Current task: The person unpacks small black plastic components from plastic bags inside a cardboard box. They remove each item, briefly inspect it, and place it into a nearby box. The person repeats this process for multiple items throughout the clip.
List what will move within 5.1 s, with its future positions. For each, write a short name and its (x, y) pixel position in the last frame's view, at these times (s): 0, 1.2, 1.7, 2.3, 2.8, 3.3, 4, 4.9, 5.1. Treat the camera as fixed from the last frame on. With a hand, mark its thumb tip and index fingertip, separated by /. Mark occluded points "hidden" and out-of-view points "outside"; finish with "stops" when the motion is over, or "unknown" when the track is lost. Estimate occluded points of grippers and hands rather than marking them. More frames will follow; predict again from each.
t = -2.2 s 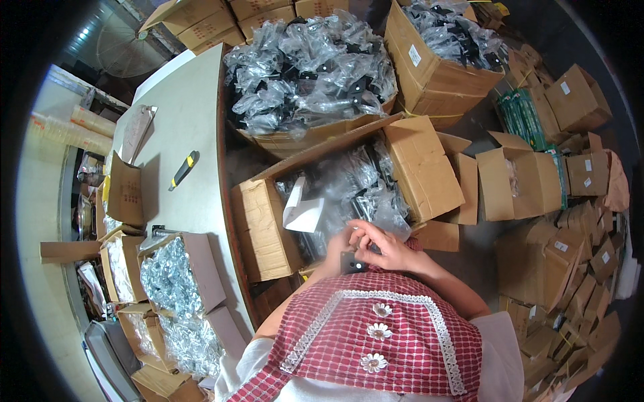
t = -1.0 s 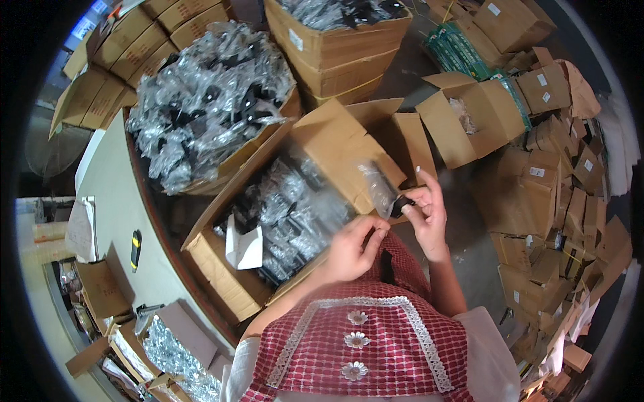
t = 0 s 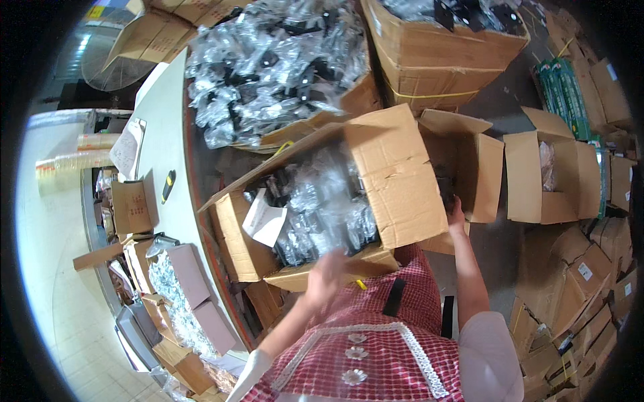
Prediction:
black component in clear bag: hidden (295, 229) (282, 255) (305, 259) (474, 229) (446, 218) (432, 193) hidden hidden
left hand: (337, 265)/(339, 251) (294, 224)/(295, 208) (289, 256)/(290, 247) (309, 272)/(302, 234) (244, 214)/(239, 202) (345, 233)/(349, 218) (385, 262)/(392, 258) (250, 227)/(240, 211) (257, 225)/(255, 216)
right hand: (442, 210)/(456, 195) (314, 248)/(317, 219) (285, 262)/(288, 258) (322, 265)/(311, 242) (462, 234)/(473, 220) (434, 240)/(439, 219) (420, 212)/(418, 200) (466, 228)/(471, 215) (454, 220)/(457, 203)

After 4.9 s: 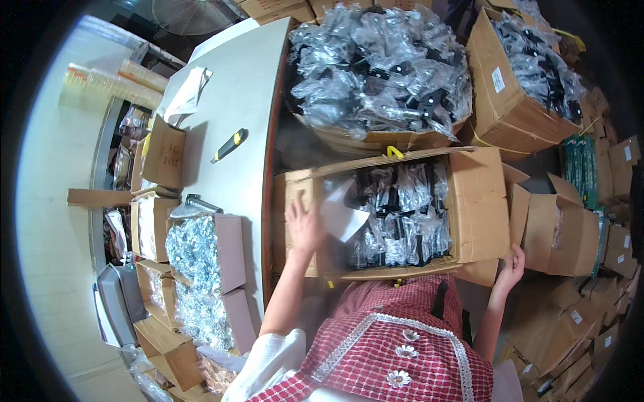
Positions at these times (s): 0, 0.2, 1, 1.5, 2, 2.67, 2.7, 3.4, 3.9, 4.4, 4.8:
white sheet of dot stickers: (343, 215) (349, 219) (365, 235) (367, 233) (370, 224) (380, 253) (380, 254) (371, 264) (390, 245) (385, 238) (385, 241)
black component in clear bag: hidden hidden hidden hidden hidden hidden hidden hidden hidden (357, 207) (360, 223)
left hand: (317, 217)/(314, 198) (330, 217)/(333, 208) (336, 251)/(338, 240) (354, 241)/(357, 229) (373, 249)/(370, 221) (366, 238)/(365, 233) (367, 239)/(366, 235) (375, 246)/(372, 241) (370, 237)/(371, 229) (370, 201)/(365, 208) (370, 228)/(368, 222)
right hand: (506, 259)/(511, 249) (509, 248)/(516, 234) (375, 239)/(381, 230) (389, 241)/(386, 226) (369, 251)/(384, 213) (399, 242)/(400, 223) (399, 240)/(401, 223) (383, 251)/(380, 245) (416, 253)/(406, 223) (412, 260)/(412, 227) (398, 241)/(399, 237)

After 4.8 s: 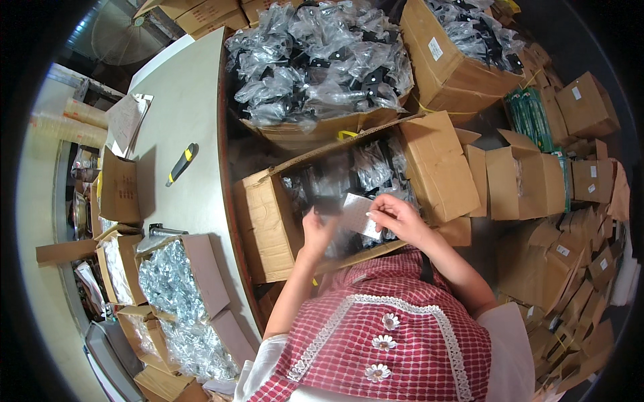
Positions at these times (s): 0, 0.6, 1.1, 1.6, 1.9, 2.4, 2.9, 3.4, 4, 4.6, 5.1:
black component in clear bag: (328, 211) (342, 228) (314, 232) (312, 236) (310, 239) (308, 243) (341, 253) (351, 248) (347, 248) (323, 223) (447, 219)
black component in clear bag: hidden hidden hidden hidden hidden (328, 238) (335, 231) (343, 231) (351, 228) (383, 218) (461, 221)
left hand: (339, 214)/(336, 209) (345, 230)/(344, 218) (314, 224)/(308, 229) (318, 237)/(315, 233) (335, 235)/(330, 239) (311, 220)/(317, 224) (321, 216)/(335, 215) (329, 217)/(338, 216) (332, 220)/(338, 217) (342, 216)/(339, 206) (456, 248)/(461, 195)
right hand: (372, 218)/(372, 213) (361, 222)/(369, 217) (397, 209)/(398, 208) (393, 209)/(393, 203) (394, 210)/(394, 201) (379, 218)/(381, 217) (344, 236)/(345, 233) (350, 228)/(350, 219) (364, 242)/(349, 219) (391, 218)/(391, 210) (470, 230)/(454, 208)

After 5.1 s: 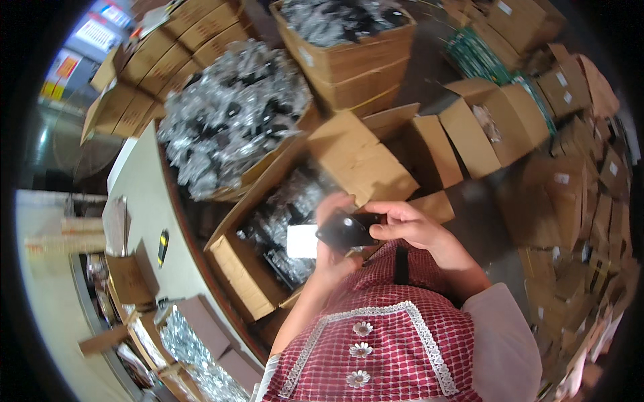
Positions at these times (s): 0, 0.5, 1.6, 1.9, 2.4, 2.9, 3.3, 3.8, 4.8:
white sheet of dot stickers: (304, 241) (304, 241) (304, 241) (315, 241) (295, 261) (287, 249) (284, 262) (293, 271) (287, 263)
black component in clear bag: (339, 232) (445, 216) hidden hidden hidden hidden hidden hidden hidden
black component in clear bag: (363, 225) (452, 215) hidden hidden hidden hidden hidden hidden hidden
left hand: (360, 257)/(350, 201) (444, 227)/(458, 187) (297, 263)/(283, 253) (299, 248)/(291, 244) (282, 256)/(285, 250) (291, 271)/(274, 254) (282, 260)/(285, 254) (294, 261)/(296, 252) (279, 260)/(271, 246)
right hand: (374, 231)/(355, 214) (445, 223)/(440, 213) (411, 180)/(409, 176) (432, 179)/(429, 172) (311, 261)/(292, 241) (298, 253)/(296, 240) (298, 253)/(290, 246) (297, 255)/(288, 251) (335, 219)/(336, 214)

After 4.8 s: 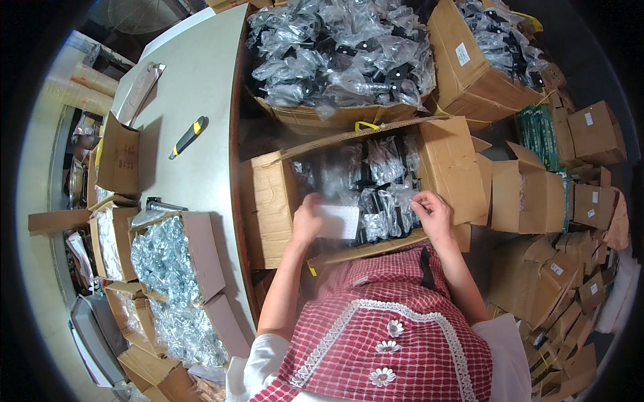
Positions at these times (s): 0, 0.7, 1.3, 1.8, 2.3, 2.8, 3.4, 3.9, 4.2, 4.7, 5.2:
black component in clear bag: hidden hidden (379, 207) (380, 219) (394, 221) (378, 207) (368, 172) (369, 194) (365, 198) (339, 208) (366, 227)
black component in clear bag: hidden hidden hidden hidden hidden hidden hidden (394, 198) (397, 198) (424, 203) (375, 211)
left hand: (321, 214)/(317, 195) (380, 218)/(376, 211) (387, 214)/(373, 200) (396, 224)/(390, 216) (408, 230)/(404, 220) (391, 208)/(385, 199) (377, 175)/(375, 168) (390, 193)/(384, 187) (388, 202)/(383, 193) (364, 214)/(367, 194) (389, 232)/(384, 219)
right hand: (414, 203)/(416, 199) (447, 212)/(449, 210) (458, 210)/(461, 207) (426, 214)/(424, 215) (403, 226)/(404, 224) (420, 213)/(424, 211) (423, 209)/(421, 205) (412, 189)/(414, 185) (412, 196)/(420, 197) (441, 198)/(438, 204) (397, 182)/(402, 186)

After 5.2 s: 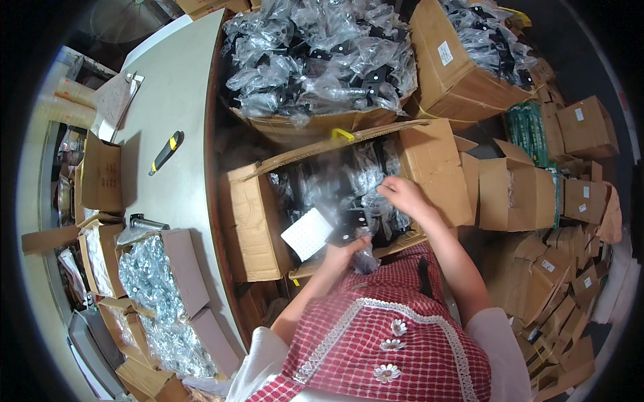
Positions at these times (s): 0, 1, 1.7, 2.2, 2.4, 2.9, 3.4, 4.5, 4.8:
black component in clear bag: (345, 237) (300, 258) (305, 257) (314, 249) (306, 253) (303, 251) (322, 239) (328, 247) (334, 263)
black component in clear bag: (354, 221) (297, 240) (303, 238) (313, 230) (306, 235) (299, 233) (335, 225) (353, 247) (361, 266)
black component in clear bag: hidden (396, 212) (388, 207) (382, 209) (382, 208) (383, 219) (388, 220) (370, 229) hidden
left hand: (369, 243)/(363, 229) (318, 255)/(314, 244) (323, 253)/(317, 242) (332, 247)/(325, 233) (323, 251)/(318, 238) (308, 248)/(315, 243) (338, 241)/(344, 239) (354, 264)/(359, 243) (356, 276)/(358, 257)
right hand: (377, 189)/(383, 193) (387, 178)/(392, 180) (377, 209)/(387, 207) (369, 210)/(382, 208) (373, 210)/(386, 208) (374, 214)/(385, 215) (380, 244)/(396, 241) (397, 241)/(392, 214) (391, 245)/(389, 211)

